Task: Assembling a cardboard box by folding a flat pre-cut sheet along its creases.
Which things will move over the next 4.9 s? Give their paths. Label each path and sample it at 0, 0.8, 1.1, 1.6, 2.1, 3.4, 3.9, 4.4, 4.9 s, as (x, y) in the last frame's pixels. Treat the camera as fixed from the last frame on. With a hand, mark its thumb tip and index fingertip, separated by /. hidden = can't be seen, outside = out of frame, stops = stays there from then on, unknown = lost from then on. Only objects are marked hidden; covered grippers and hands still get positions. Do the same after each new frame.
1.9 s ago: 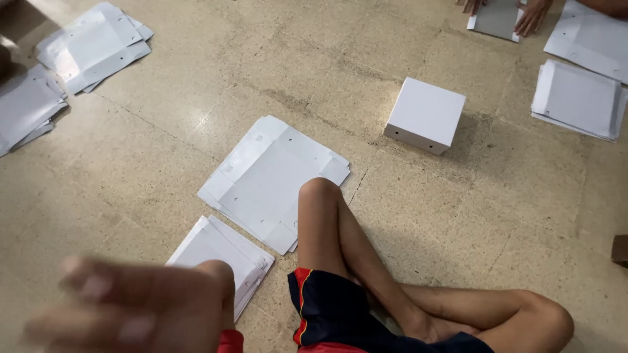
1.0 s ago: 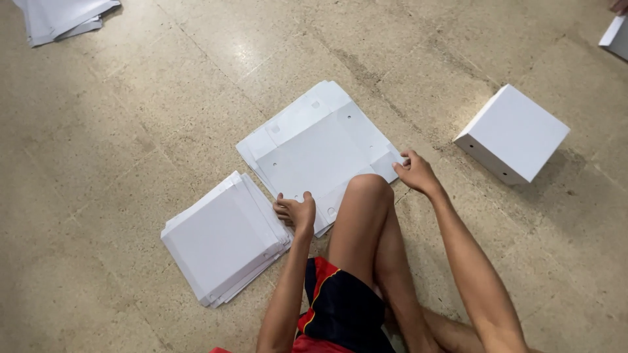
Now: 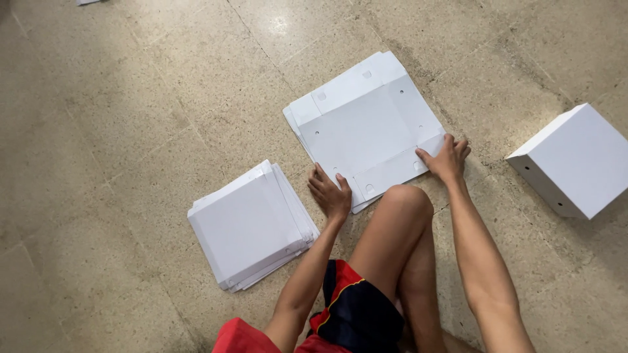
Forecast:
pre-cut cardboard sheet, white with grey reverse: (368, 131) (368, 133) (368, 131) (373, 134) (365, 131) (538, 269) (509, 265) (510, 265) (516, 265)
left hand: (338, 178)/(315, 165) (345, 179)/(320, 165) (344, 178)/(320, 164) (345, 177)/(320, 164) (349, 179)/(319, 163) (347, 177)/(331, 169) (404, 195)/(408, 183) (441, 248)/(430, 238) (480, 296)/(460, 280)
right hand: (417, 153)/(445, 138) (418, 153)/(447, 135) (422, 145)/(444, 131) (428, 118)/(436, 115) (410, 107)/(413, 100) (532, 339)/(527, 321) (492, 328)/(488, 313) (473, 325)/(484, 307) (478, 324)/(494, 308)

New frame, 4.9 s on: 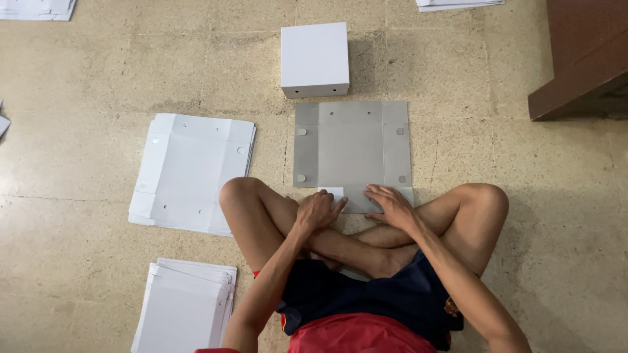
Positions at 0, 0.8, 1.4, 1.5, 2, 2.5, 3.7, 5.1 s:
left hand: (342, 199)/(330, 202) (349, 201)/(347, 196) (377, 192)/(371, 173) (377, 192)/(373, 171) (376, 192)/(373, 167) (374, 195)/(376, 163) (374, 197)/(369, 160) (370, 198)/(369, 160)
right hand: (365, 215)/(365, 194) (375, 200)/(380, 184) (378, 196)/(381, 187) (391, 187)/(399, 172) (406, 169)/(413, 165) (363, 187)/(372, 178) (366, 178)/(375, 167) (365, 195)/(374, 184)

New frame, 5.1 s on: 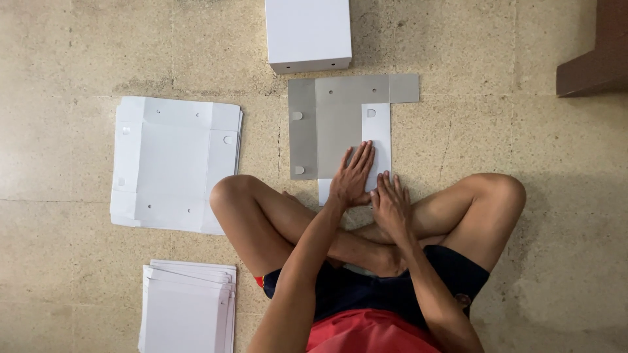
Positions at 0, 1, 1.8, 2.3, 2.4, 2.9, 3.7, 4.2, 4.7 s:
left hand: (375, 191)/(374, 149) (382, 192)/(375, 149) (386, 202)/(373, 151) (380, 198)/(372, 152) (378, 199)/(372, 153) (384, 198)/(372, 152) (365, 176)/(362, 149) (377, 180)/(359, 147) (307, 163)/(290, 155)
right hand: (371, 190)/(379, 175) (375, 157)/(383, 143) (373, 121)/(379, 107) (377, 177)/(381, 159) (378, 184)/(381, 163) (374, 138)/(382, 117) (364, 165)/(367, 141) (342, 193)/(355, 160) (329, 204)/(356, 155)

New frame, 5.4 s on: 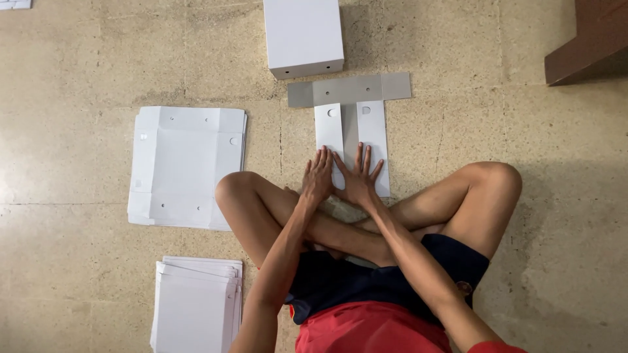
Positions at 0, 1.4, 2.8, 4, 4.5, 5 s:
left hand: (330, 178)/(329, 150) (328, 174)/(319, 130) (320, 130)/(323, 108) (322, 169)/(323, 122) (318, 141)/(324, 114) (338, 159)/(338, 135)
right hand: (328, 188)/(333, 152) (323, 185)/(334, 152) (324, 185)/(335, 151) (323, 185)/(335, 152) (325, 186)/(334, 150) (342, 189)/(346, 146)

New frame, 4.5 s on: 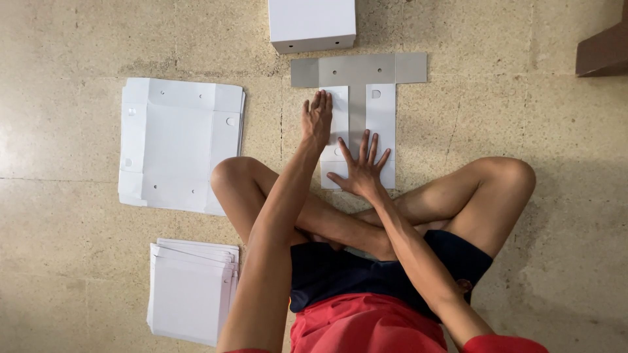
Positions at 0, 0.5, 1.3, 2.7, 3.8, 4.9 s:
left hand: (321, 124)/(328, 94) (342, 146)/(343, 120) (373, 169)/(372, 129) (371, 166)/(369, 127) (373, 161)/(369, 128) (376, 169)/(369, 130)
right hand: (327, 175)/(339, 137) (345, 178)/(351, 132) (357, 124)/(371, 109) (358, 124)/(380, 112) (361, 170)/(378, 158) (367, 99)/(387, 84)

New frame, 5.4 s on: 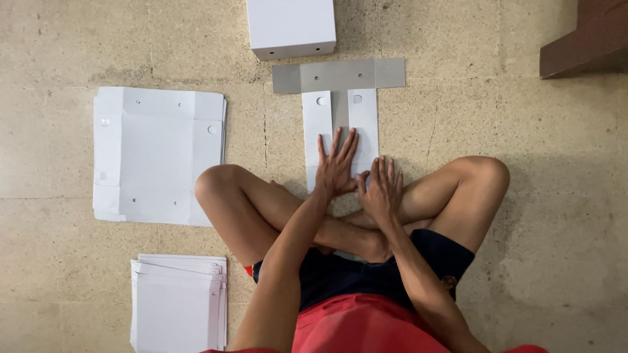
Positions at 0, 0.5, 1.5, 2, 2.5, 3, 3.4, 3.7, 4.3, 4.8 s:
right hand: (355, 174)/(375, 159) (350, 129)/(377, 115) (348, 165)/(372, 150) (352, 148)/(368, 134) (348, 113)/(366, 99) (356, 167)/(371, 154) (352, 118)/(369, 105) (352, 117)/(367, 102) (360, 172)/(364, 160) (354, 155)/(357, 138)

